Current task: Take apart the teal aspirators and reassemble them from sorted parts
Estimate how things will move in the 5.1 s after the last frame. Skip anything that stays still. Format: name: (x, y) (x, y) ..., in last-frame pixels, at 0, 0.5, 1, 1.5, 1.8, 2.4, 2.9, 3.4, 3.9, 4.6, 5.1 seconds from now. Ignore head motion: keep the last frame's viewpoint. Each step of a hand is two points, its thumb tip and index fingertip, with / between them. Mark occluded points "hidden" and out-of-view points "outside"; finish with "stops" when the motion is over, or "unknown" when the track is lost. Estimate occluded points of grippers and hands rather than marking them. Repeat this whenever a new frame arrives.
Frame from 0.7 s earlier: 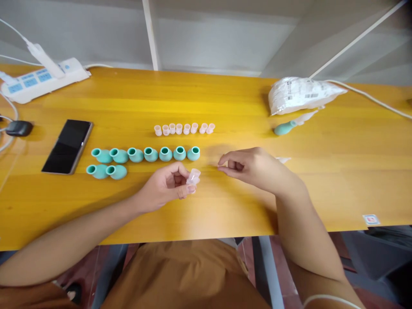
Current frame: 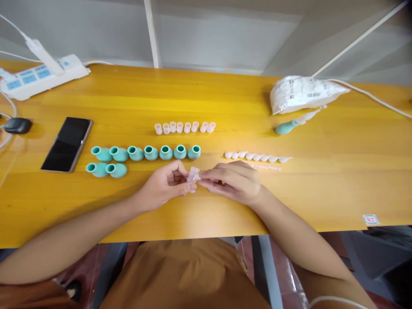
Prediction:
clear plastic connector tube: (193, 176) (193, 176) (193, 179) (192, 179) (190, 178) (190, 183) (193, 188) (213, 161) (203, 146) (209, 157) (207, 168)
white cone nozzle tip: (192, 190) hidden hidden hidden hidden (195, 193) (195, 195) (193, 189) (191, 190) (192, 190) (187, 173)
left hand: (198, 187)/(183, 182) (200, 185)/(185, 185) (201, 187)/(188, 190) (200, 185)/(189, 191) (201, 185)/(189, 191) (199, 196)/(184, 187) (198, 195)/(189, 191) (193, 186)/(193, 182) (190, 186)/(193, 187) (191, 191)/(191, 191) (189, 178)/(191, 172)
right hand: (201, 183)/(201, 178) (201, 184)/(198, 176) (209, 187)/(187, 186) (200, 189)/(189, 176) (200, 189)/(188, 175) (201, 192)/(191, 163) (200, 194)/(188, 186) (209, 166)/(212, 158) (200, 150)/(199, 143) (206, 164)/(195, 149) (203, 176)/(204, 166)

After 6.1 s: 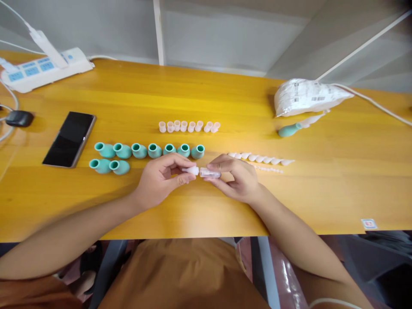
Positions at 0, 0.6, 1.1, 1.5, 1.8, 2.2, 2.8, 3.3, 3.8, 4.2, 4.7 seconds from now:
clear plastic connector tube: (210, 173) (208, 177) (207, 178) (206, 177) (204, 179) (204, 177) (210, 156) (203, 150) (206, 151) (204, 151) (220, 153)
white cone nozzle tip: (192, 171) (194, 175) (194, 176) (194, 177) (195, 179) (191, 180) (213, 153) (213, 148) (215, 149) (212, 151) (235, 149)
teal aspirator bulb: (198, 152) (198, 152) (198, 152) (198, 152) (198, 152) (198, 152) (198, 152) (198, 152) (198, 154) (197, 154) (201, 162)
left hand: (195, 177)/(194, 170) (197, 180)/(195, 178) (196, 181)/(199, 181) (197, 181)/(197, 182) (193, 183)/(197, 187) (198, 184)/(194, 180) (186, 177)/(193, 169) (188, 186)/(196, 189) (189, 186)/(196, 190) (189, 186)/(196, 190) (201, 182)/(193, 171)
right hand: (204, 180)/(207, 173) (204, 182)/(202, 176) (203, 184)/(201, 176) (201, 185)/(200, 175) (199, 188)/(200, 179) (200, 186)/(196, 180) (207, 164)/(205, 158) (201, 154)/(200, 148) (204, 154)/(201, 151) (204, 153)/(200, 149) (214, 158)/(214, 155)

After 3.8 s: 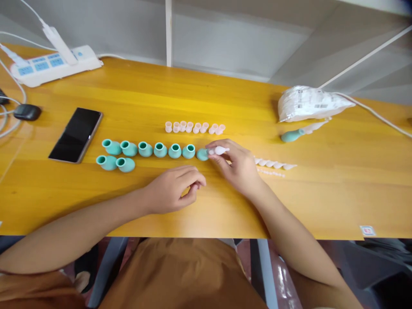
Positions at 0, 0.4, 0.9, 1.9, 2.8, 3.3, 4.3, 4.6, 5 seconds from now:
clear plastic connector tube: (212, 152) (211, 152) (228, 154) (223, 162) (228, 163) (229, 164) (265, 154) (313, 111) (301, 120)
white cone nozzle tip: (221, 150) (218, 152) (243, 150) (233, 162) (230, 166) (232, 166) (270, 152) (321, 108) (318, 112)
teal aspirator bulb: (203, 154) (203, 154) (207, 162) (198, 164) (204, 165) (205, 168) (233, 162) (292, 115) (285, 128)
left hand: (194, 186)/(201, 190) (194, 186)/(201, 190) (207, 182)/(198, 171) (196, 170)/(200, 157) (203, 176)/(204, 157) (200, 179)/(206, 158) (200, 186)/(203, 173) (196, 186)/(206, 179) (197, 188)/(207, 185)
right hand: (210, 155)/(207, 151) (210, 154)/(206, 149) (221, 159)/(221, 155) (219, 169)/(217, 160) (224, 170)/(215, 159) (221, 173)/(212, 164) (228, 168)/(230, 155) (287, 119)/(290, 113) (284, 131)/(284, 125)

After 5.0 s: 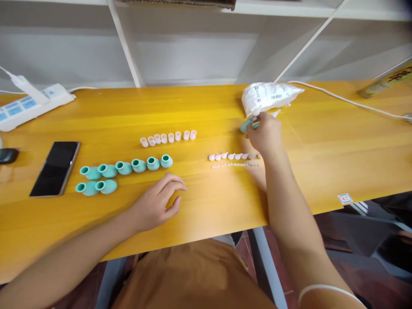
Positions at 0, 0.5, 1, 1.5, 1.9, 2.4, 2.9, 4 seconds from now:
white cone nozzle tip: (212, 157) (212, 157) (212, 157) (212, 157) (207, 158) (180, 192) (183, 190) (182, 185)
tiny white valve plug: (213, 167) (213, 167) (213, 167) (213, 167) (213, 167) (213, 169) (213, 170) (186, 183)
left hand: (178, 196)/(186, 191) (178, 197)/(186, 193) (179, 197)/(186, 194) (179, 197)/(186, 199) (180, 197)/(187, 197) (184, 194)/(180, 194) (184, 191)/(184, 191) (184, 188)/(183, 182)

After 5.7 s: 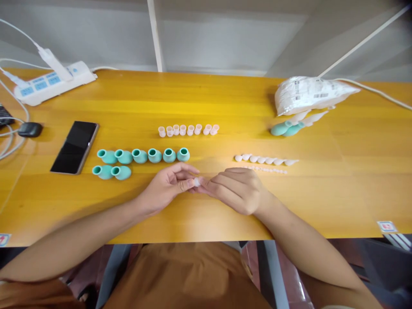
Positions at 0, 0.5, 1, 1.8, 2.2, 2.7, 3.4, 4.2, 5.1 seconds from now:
white cone nozzle tip: (196, 182) (199, 184) (199, 192) (197, 191) (196, 189) hidden hidden (191, 187) hidden
clear plastic connector tube: (214, 130) (214, 130) (214, 130) (214, 130) (214, 134) (214, 148) (197, 192) (182, 182) (190, 175)
left hand: (200, 182)/(198, 176) (201, 184)/(199, 182) (203, 195)/(203, 192) (196, 191)/(197, 194) (196, 189)/(199, 190) (192, 188)/(197, 185) (196, 196)/(199, 189) (184, 188)/(193, 182) (193, 174)/(198, 180)
right hand: (203, 190)/(198, 186) (207, 180)/(210, 182) (213, 164)/(212, 167) (223, 144)/(215, 124) (216, 138)/(211, 131) (214, 153)/(214, 144) (203, 205)/(201, 189) (234, 164)/(234, 165) (241, 168)/(238, 173)

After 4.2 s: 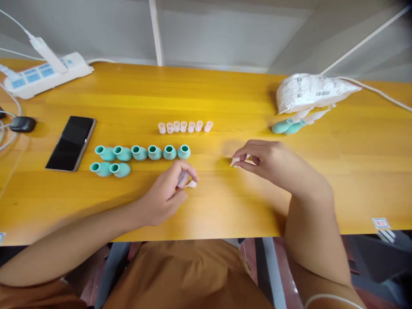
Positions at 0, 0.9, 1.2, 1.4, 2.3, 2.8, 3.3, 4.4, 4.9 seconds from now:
clear plastic connector tube: (183, 179) (193, 173) (198, 180) stops
tiny white valve plug: hidden (233, 167) (229, 167) (218, 182) (204, 183) (204, 180) (202, 179) hidden hidden
left hand: (185, 185)/(194, 180) (195, 171)/(199, 177) (202, 182)/(205, 181) (200, 180)/(202, 176) (200, 178)/(203, 173) (200, 176)/(200, 168) (201, 175)/(201, 166) (203, 180)/(197, 177) (201, 179)/(200, 173)
right hand: (235, 162)/(235, 163) (242, 165)/(238, 171) (234, 168)/(233, 173) (220, 183)/(222, 185) (204, 188)/(205, 183) (205, 188)/(205, 182) (203, 186)/(203, 179) (210, 186)/(203, 187) (216, 172)/(208, 171)

